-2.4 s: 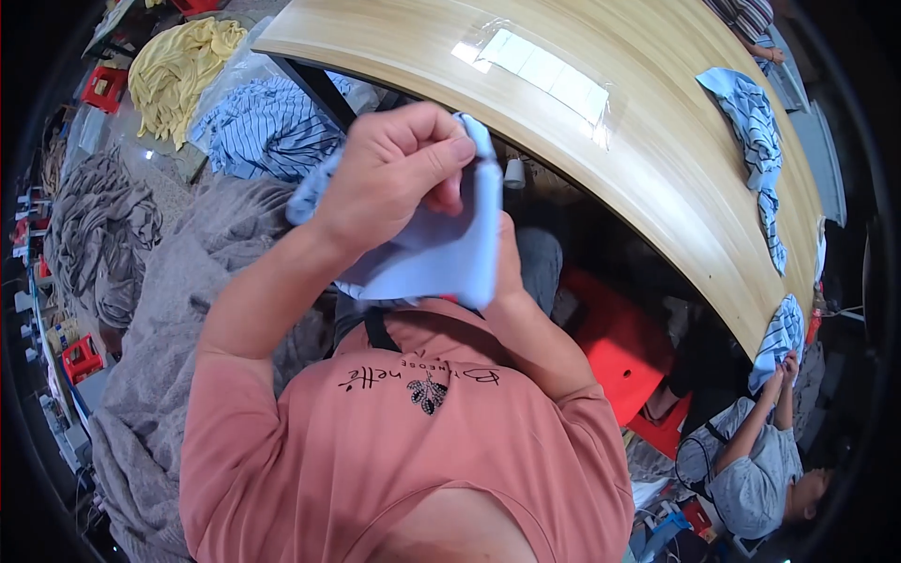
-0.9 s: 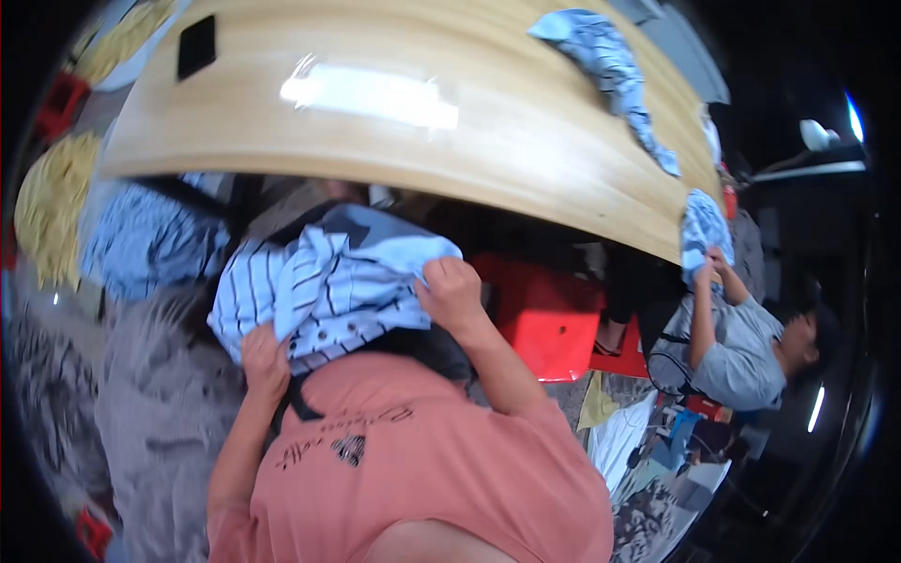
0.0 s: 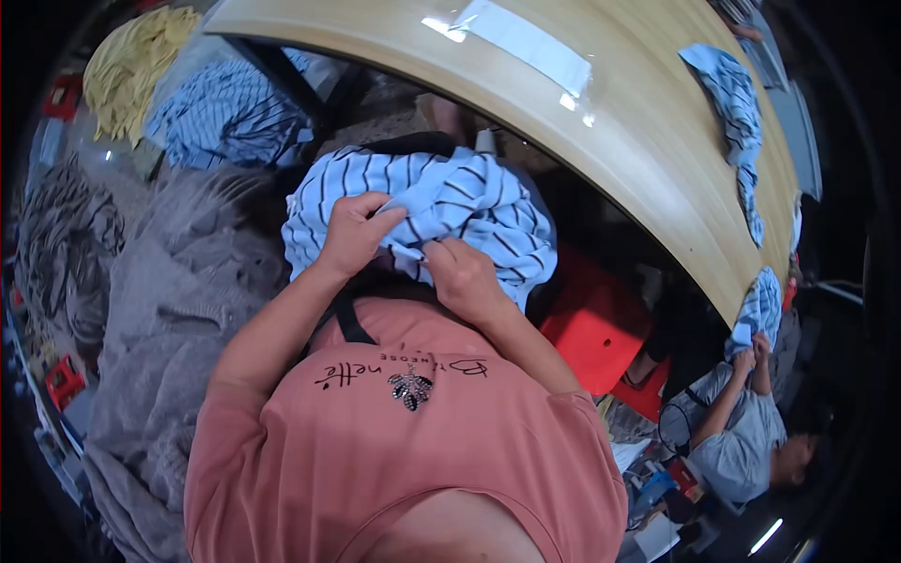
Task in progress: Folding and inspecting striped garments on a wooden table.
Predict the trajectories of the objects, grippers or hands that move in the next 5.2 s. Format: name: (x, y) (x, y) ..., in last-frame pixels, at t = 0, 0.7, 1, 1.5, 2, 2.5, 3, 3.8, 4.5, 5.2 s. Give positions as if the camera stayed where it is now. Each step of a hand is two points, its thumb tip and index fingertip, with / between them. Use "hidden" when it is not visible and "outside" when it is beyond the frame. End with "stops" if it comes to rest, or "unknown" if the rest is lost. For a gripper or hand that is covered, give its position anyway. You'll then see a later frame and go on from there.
light blue striped cardigan: (429, 214) (410, 208) (411, 211) (408, 211) (404, 207) (402, 204) (410, 198) (426, 213) stops
left hand: (396, 211)/(396, 213) (377, 236)/(371, 233) (377, 236)/(376, 239) (386, 248)/(379, 256) (378, 258)/(378, 255) (376, 255)/(376, 253) (371, 236)/(373, 233) (423, 241)/(417, 230) (417, 222)/(420, 219) (408, 239)/(413, 244)
right hand: (426, 267)/(425, 259) (402, 259)/(390, 246) (398, 269)/(393, 256) (399, 274)/(391, 263) (393, 262)/(387, 253) (393, 260)/(392, 249) (400, 232)/(391, 221) (444, 275)/(436, 266) (436, 290)/(423, 275) (431, 264)/(423, 252)

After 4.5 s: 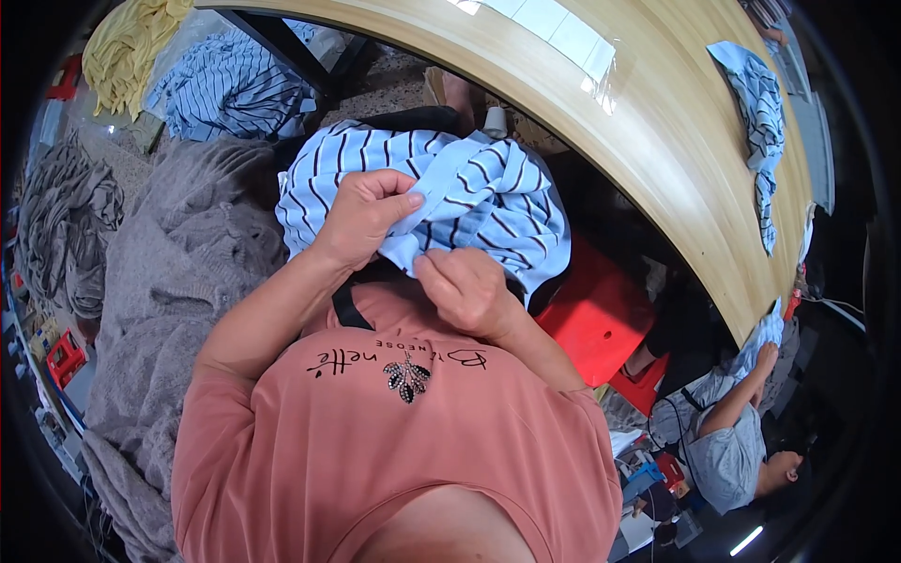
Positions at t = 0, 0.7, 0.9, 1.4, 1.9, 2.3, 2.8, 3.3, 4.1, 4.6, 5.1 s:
light blue striped cardigan: (434, 194) (429, 192) (428, 184) (422, 173) (421, 177) (424, 173) (426, 185) (437, 187) (434, 187) (429, 180) (424, 178)
left hand: (422, 203)/(425, 199) (411, 220)/(416, 226) (405, 224)/(409, 229) (392, 210)/(393, 210) (398, 218)/(403, 211) (387, 219)/(393, 210) (412, 240)/(403, 235) (432, 220)/(430, 221) (427, 226)/(422, 228) (414, 227)/(409, 229) (414, 232)/(409, 231)
right hand: (438, 276)/(424, 261) (434, 249)/(426, 236) (430, 242)/(422, 232) (414, 216)/(413, 207) (422, 231)/(420, 217) (424, 210)/(417, 197) (449, 237)/(433, 211) (459, 246)/(449, 227) (444, 254)/(440, 240) (435, 241)/(429, 232) (437, 238)/(431, 230)

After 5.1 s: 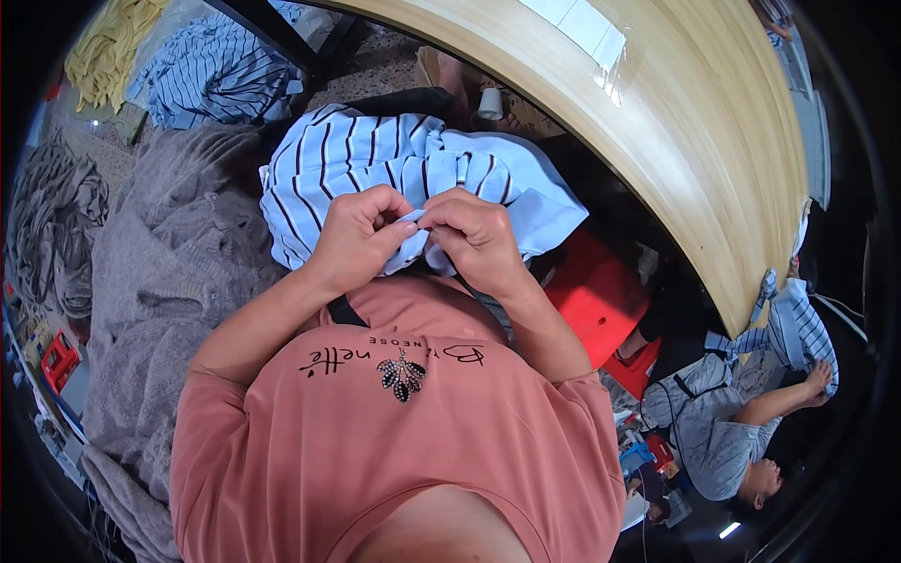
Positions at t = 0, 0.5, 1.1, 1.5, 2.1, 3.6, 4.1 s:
light blue striped cardigan: (420, 169) (422, 173) (423, 175) (432, 177) (448, 178) (414, 172) (403, 175)
left hand: (409, 226)/(404, 224) (400, 221)/(397, 219) (404, 222)/(393, 215) (444, 222)/(438, 221) (443, 192)/(442, 192) (398, 218)/(406, 213) (386, 222)/(396, 217)
right hand: (434, 232)/(427, 224) (424, 221)/(421, 213) (452, 222)/(439, 203) (477, 235)/(471, 215) (464, 247)/(459, 237) (432, 228)/(421, 218) (426, 219)/(411, 206)

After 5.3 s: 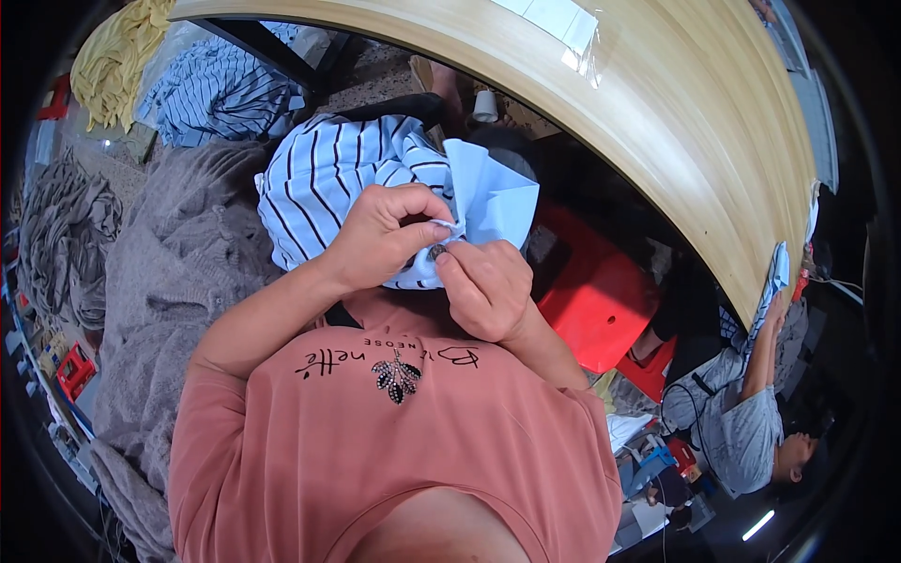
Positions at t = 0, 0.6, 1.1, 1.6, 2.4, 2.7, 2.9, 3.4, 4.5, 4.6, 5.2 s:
light blue striped cardigan: (391, 172) (381, 173) (378, 177) (363, 180) (229, 70) (204, 50) (190, 41) hidden hidden hidden hidden
light blue striped cardigan: hidden hidden hidden hidden (761, 114) (744, 97) (769, 130) (771, 125) (697, 184) (682, 184) (634, 185)
left hand: (444, 232)/(442, 232) (424, 239)/(427, 239) (406, 236)/(408, 240) (382, 225)/(389, 220) unknown
right hand: (453, 265)/(447, 256) (445, 264)/(437, 250) (440, 251)/(424, 242) (421, 236)/(413, 225) (666, 174)/(708, 181) (673, 179)/(707, 193) (676, 202)/(682, 199) (665, 201)/(664, 198) (442, 358)/(421, 353) (444, 358)/(423, 351) (579, 156)/(617, 129)

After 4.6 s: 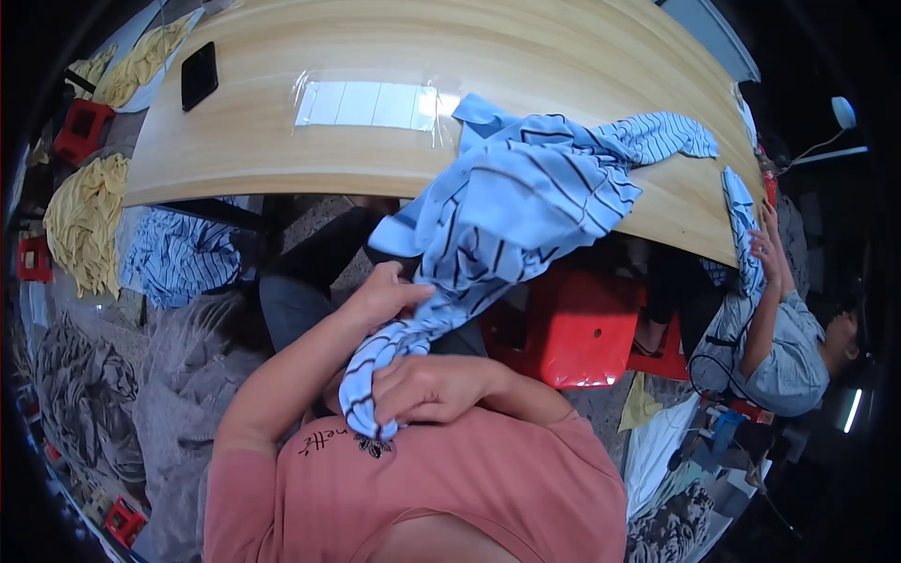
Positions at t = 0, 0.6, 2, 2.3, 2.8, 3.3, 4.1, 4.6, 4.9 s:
light blue striped cardigan: (514, 204) (511, 218) (440, 357) (461, 352) (336, 178) (406, 349) (274, 226) (212, 292) (290, 319)
left hand: (430, 290)/(424, 280) (386, 275)/(371, 245) (582, 319)/(585, 282) (580, 299)/(578, 267) (448, 292)/(455, 247) (321, 390)/(324, 362) (36, 347)/(44, 326) (207, 419)/(247, 389) (155, 294)/(147, 282)
right hand: (404, 427)/(385, 426) (467, 217)/(477, 180) (414, 522)/(410, 500) (429, 515)/(427, 498) (463, 389)/(450, 378) (554, 200)/(553, 194) (361, 271)/(333, 259) (322, 292)/(307, 270) (323, 295)/(297, 277)

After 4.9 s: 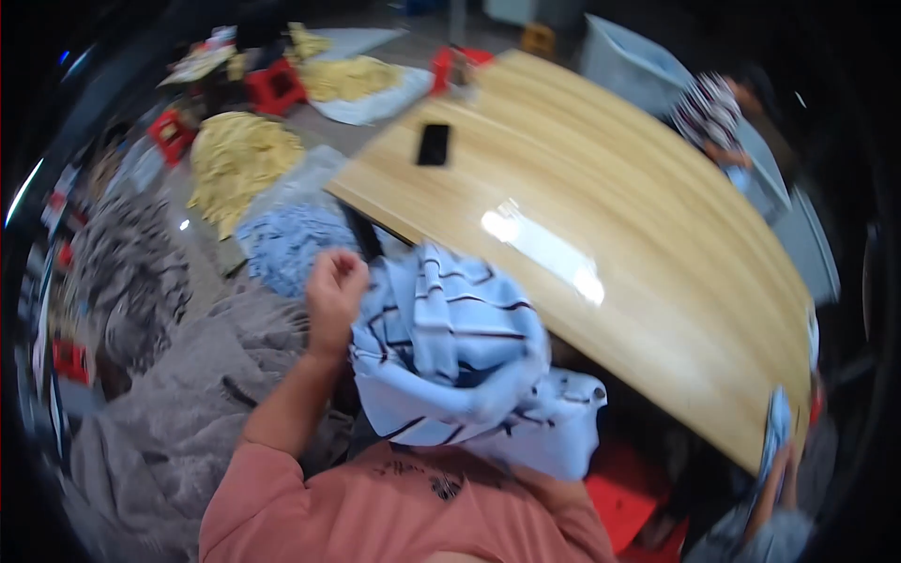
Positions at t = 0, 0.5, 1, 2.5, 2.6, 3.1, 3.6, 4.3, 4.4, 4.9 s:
light blue striped cardigan: (458, 359) (459, 378) (410, 357) (405, 373) (438, 388) (454, 391) (448, 391) (437, 394) (442, 387) (425, 368)
left hand: (359, 271)/(358, 258) (420, 405)/(441, 370) (381, 333)/(397, 316) (221, 326)/(216, 319) (273, 380)/(264, 374) (429, 369)/(425, 358) (410, 380)/(410, 384) (435, 439)/(432, 441) (423, 388)/(424, 391) (445, 412)/(445, 415)
right hand: (476, 361)/(463, 339) (442, 396)/(431, 372) (425, 400)/(424, 366) (660, 388)/(647, 387) (613, 402)/(606, 405) (521, 379)/(522, 354) (493, 389)/(482, 369) (471, 371)/(476, 347) (483, 378)/(486, 343) (427, 389)/(423, 382)

